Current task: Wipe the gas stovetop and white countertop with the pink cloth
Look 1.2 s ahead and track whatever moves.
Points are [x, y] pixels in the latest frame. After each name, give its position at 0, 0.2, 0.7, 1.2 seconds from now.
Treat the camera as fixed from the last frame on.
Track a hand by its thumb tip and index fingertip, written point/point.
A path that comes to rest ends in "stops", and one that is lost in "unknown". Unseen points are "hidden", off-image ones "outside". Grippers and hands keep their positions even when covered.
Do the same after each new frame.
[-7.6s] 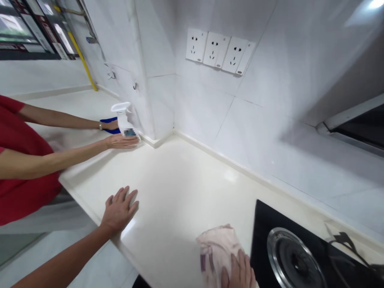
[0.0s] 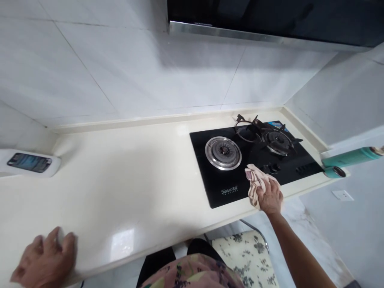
pink cloth: [260, 186] [252, 191] [162, 216] [130, 230]
right hand: [259, 188]/[263, 180] [246, 193]/[254, 186] [147, 228]/[155, 208] [194, 199]/[199, 189]

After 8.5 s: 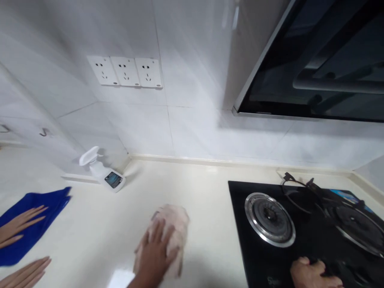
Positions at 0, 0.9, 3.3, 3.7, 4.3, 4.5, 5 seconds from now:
pink cloth: [164, 238] [217, 213] [228, 240] [230, 197] [232, 202] [242, 258] [229, 271]
left hand: [174, 247]/[173, 228] [222, 214]/[224, 206] [243, 263]/[240, 236] [244, 204]/[239, 191] [245, 215]/[240, 200] outside/[255, 260] outside/[232, 279]
right hand: [305, 257]/[316, 260] [308, 257]/[318, 260] [306, 261]/[319, 260] [307, 260]/[318, 259] [310, 261]/[323, 265] stops

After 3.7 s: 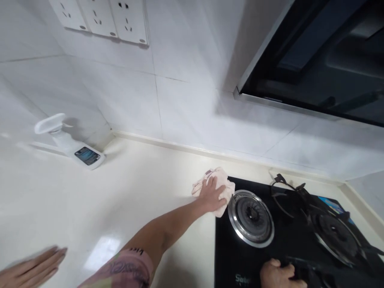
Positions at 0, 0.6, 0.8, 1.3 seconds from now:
pink cloth: [214, 190] [215, 197] [213, 253] [198, 264]
left hand: [227, 200]/[225, 185] [226, 211]/[224, 195] outside/[226, 257] outside/[200, 271]

